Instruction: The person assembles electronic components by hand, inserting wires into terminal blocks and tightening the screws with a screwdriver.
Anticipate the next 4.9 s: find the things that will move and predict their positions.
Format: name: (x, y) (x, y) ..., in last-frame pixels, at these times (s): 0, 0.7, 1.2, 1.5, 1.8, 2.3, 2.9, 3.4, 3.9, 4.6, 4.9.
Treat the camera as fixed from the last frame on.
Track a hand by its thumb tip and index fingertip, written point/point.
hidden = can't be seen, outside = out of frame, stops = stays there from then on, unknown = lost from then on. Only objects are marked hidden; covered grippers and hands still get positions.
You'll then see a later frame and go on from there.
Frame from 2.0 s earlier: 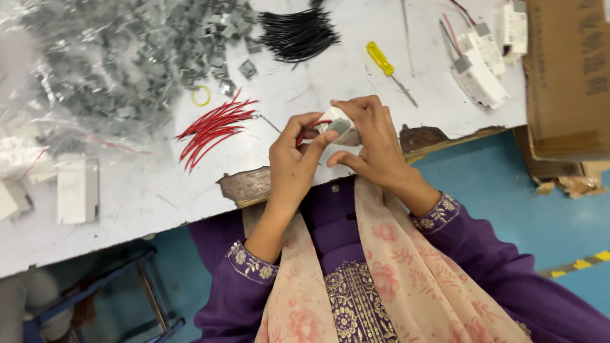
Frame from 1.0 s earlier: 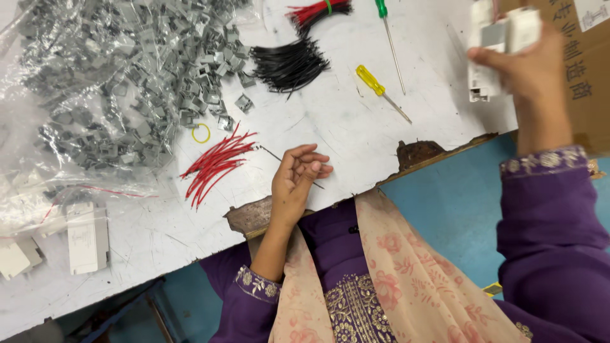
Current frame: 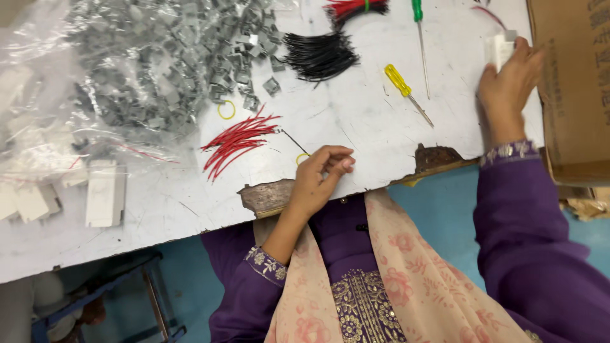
white driver with grey cap and wires: (501, 50) (333, 156) (340, 176) (336, 173) (336, 172) (337, 171) hidden hidden hidden hidden hidden
white LED driver module: (105, 193) (105, 193) (105, 193) (105, 193) (105, 193) (105, 193) (105, 193) (106, 199) (95, 150) (107, 164) (113, 171)
left hand: (348, 161)/(348, 151) (360, 178)/(349, 147) (366, 182)/(344, 151) (368, 178)/(339, 149) (370, 173)/(342, 153) (366, 179)/(350, 146) (232, 211)/(227, 192) (133, 212)/(85, 211) (120, 152)/(75, 160) (108, 123)/(29, 118) (142, 170)/(69, 163)
right hand: (488, 65)/(521, 32) (355, 156)/(357, 124) (363, 170)/(353, 143) (375, 158)/(353, 140) (381, 147)/(357, 137) (367, 160)/(356, 146) (357, 165)/(356, 154) (356, 168)/(354, 159) (354, 165)/(351, 159) (346, 165)/(349, 161) (345, 160)/(348, 159)

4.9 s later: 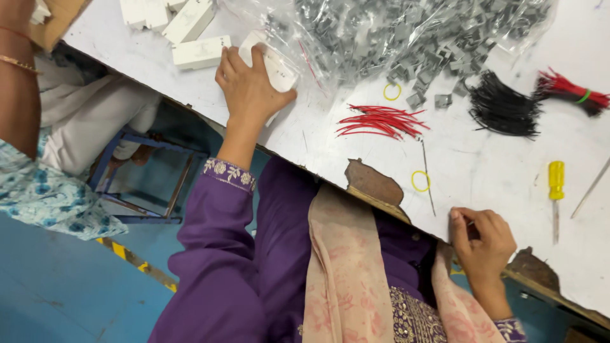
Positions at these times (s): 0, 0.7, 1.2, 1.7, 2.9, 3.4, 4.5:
white LED driver module: (276, 76) (315, 153) (452, 200) (471, 203) (478, 156) (506, 171) (511, 142)
white LED driver module: hidden (355, 132) (482, 175) (498, 193) (496, 180) (493, 190) (504, 165)
white LED driver module: hidden (386, 109) (531, 155) (547, 181) (533, 229) (484, 216) (482, 181)
white LED driver module: (202, 52) (202, 52) (202, 52) (202, 52) (202, 52) (202, 52) (206, 100)
left hand: (293, 92)/(258, 47) (300, 135)/(345, 104) (463, 201)/(479, 154) (464, 210)/(470, 167) (461, 176)/(479, 156) (486, 166)/(507, 144) (224, 85)/(226, 66)
right hand: (455, 212)/(458, 213) (449, 209)/(460, 193) (437, 220)/(523, 167) (482, 208)/(543, 183) (526, 244)/(535, 217) (494, 231)/(512, 209) (523, 218)/(537, 215)

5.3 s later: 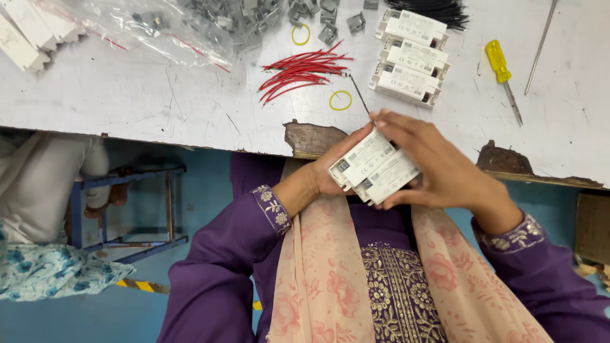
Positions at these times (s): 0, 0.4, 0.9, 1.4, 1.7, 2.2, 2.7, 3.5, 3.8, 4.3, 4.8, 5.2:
white LED driver module: (362, 158) (385, 132) (395, 112) (399, 99) (413, 102) (409, 101) (404, 108) stops
white LED driver module: (388, 177) (399, 164) (388, 139) (395, 130) (404, 134) stops
yellow-handled screwdriver: (502, 78) (502, 78) (502, 78) (502, 78) (502, 78) (502, 78) (492, 88) (559, 85) (543, 85) (516, 90) (527, 99) (449, 113)
bunch of loose red wires: (303, 71) (303, 71) (303, 71) (303, 71) (303, 71) (303, 71) (312, 77) (322, 63) (326, 60) (316, 45) (351, 109) (352, 118)
left hand: (365, 127)/(397, 143) (349, 104)/(406, 136) (333, 108)/(346, 82) (356, 107)/(350, 67) (374, 84)/(369, 50) (388, 49)/(368, 21) (313, 84)/(302, 48) (317, 67)/(314, 63) (317, 64)/(314, 60) (316, 45)/(328, 45) (364, 115)/(361, 107) (362, 121)/(361, 121)
right hand: (384, 208)/(378, 124) (392, 183)/(403, 117) (374, 161)/(412, 95) (446, 115)/(444, 76) (479, 79)/(450, 49) (478, 50)/(443, 27) (494, 98)/(516, 85) (544, 97)/outside (519, 93)/(568, 70) (504, 89)/(540, 72) (504, 99)/(570, 83) (438, 117)/(481, 98)

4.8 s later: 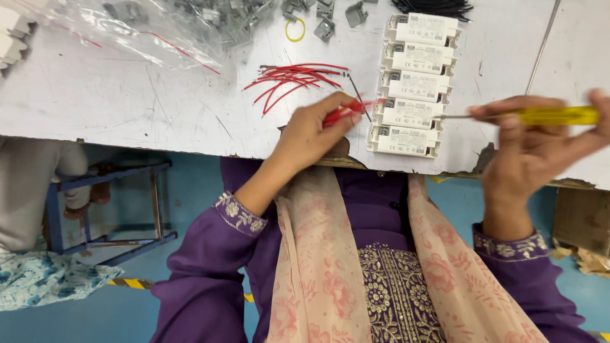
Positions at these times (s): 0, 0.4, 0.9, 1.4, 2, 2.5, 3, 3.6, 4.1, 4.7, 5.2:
yellow-handled screwdriver: (534, 116) (452, 129) (440, 126) (431, 129) (429, 137) (465, 114) (442, 97) (436, 100) (428, 105) (457, 66) (447, 62)
bunch of loose red wires: (345, 112) (346, 121) (352, 117) (355, 120) (368, 120) (317, 94) (356, 102) (352, 98) (361, 99) (342, 66) (371, 69)
left hand: (359, 119)/(356, 107) (356, 124)/(356, 122) (360, 125)/(348, 119) (362, 129)/(353, 123) (372, 129)/(359, 121) (330, 101)/(324, 104) (361, 109)/(358, 101) (361, 106)/(353, 105) (365, 106)/(355, 103) (351, 68)/(343, 67) (372, 78)/(367, 72)
right hand: (508, 111)/(581, 100) (438, 128)/(486, 113) (429, 124)/(470, 108) (421, 128)/(457, 113) (412, 133)/(443, 124) (451, 112)/(503, 99) (429, 96)/(468, 79) (423, 99)/(460, 83) (410, 107)/(439, 94) (444, 61)/(494, 43) (431, 61)/(473, 38)

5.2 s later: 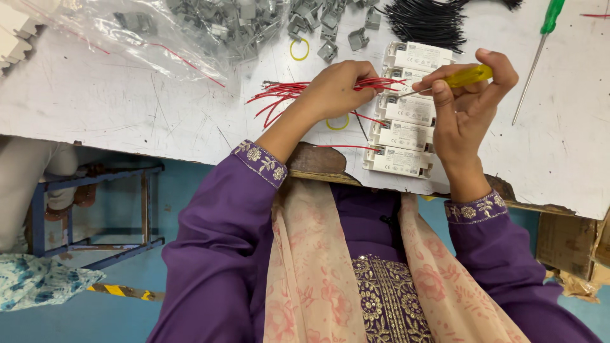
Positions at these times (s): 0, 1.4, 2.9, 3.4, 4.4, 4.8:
yellow-handled screwdriver: (450, 82) (449, 85) (467, 54) (454, 49) (455, 53) (458, 56)
bunch of loose red wires: (376, 85) (385, 76) (374, 63) (374, 61) stops
left hand: (375, 92)/(370, 87) (394, 83)/(385, 68) (370, 65)/(369, 50) (382, 64)/(374, 66) stops
right hand: (434, 80)/(474, 62) (430, 84)/(469, 68) (455, 55)/(501, 35) (440, 48)/(480, 30) (441, 50)/(483, 35) (443, 54)/(484, 38)

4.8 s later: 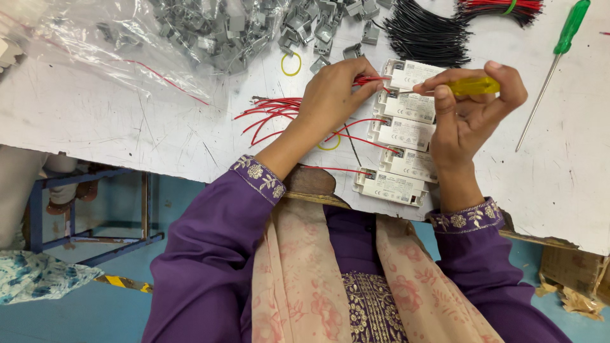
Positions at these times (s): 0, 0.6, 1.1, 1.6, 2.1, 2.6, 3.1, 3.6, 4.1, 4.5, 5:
yellow-handled screwdriver: (455, 88) (445, 92) (513, 50) (473, 42) (473, 40) (469, 38) (464, 43) (458, 42) (443, 37) (444, 35) (531, 24)
bunch of loose red wires: (368, 80) (375, 87) (313, 103) (307, 109) (267, 97) stops
single red wire: hidden hidden hidden (340, 78) (335, 81) (389, 62) (391, 67) (390, 67) (385, 62) (381, 57) (376, 52)
left hand: (382, 84)/(373, 82) (382, 91)/(372, 87) (339, 92)/(334, 83) (334, 83)/(330, 69) (329, 84)/(322, 77) (378, 59)/(374, 56) (381, 65)/(376, 60) (382, 57)/(381, 54) (383, 58)/(390, 47) (382, 61)/(390, 48) (365, 51)/(363, 41)
right hand: (439, 84)/(482, 72) (424, 88)/(461, 80) (491, 47)/(556, 25) (457, 42)/(506, 13) (458, 44)/(504, 15) (455, 35)/(501, 10) (447, 41)/(489, 19) (438, 42)/(475, 21) (422, 40)/(455, 18) (420, 40)/(456, 17) (520, 19)/outside

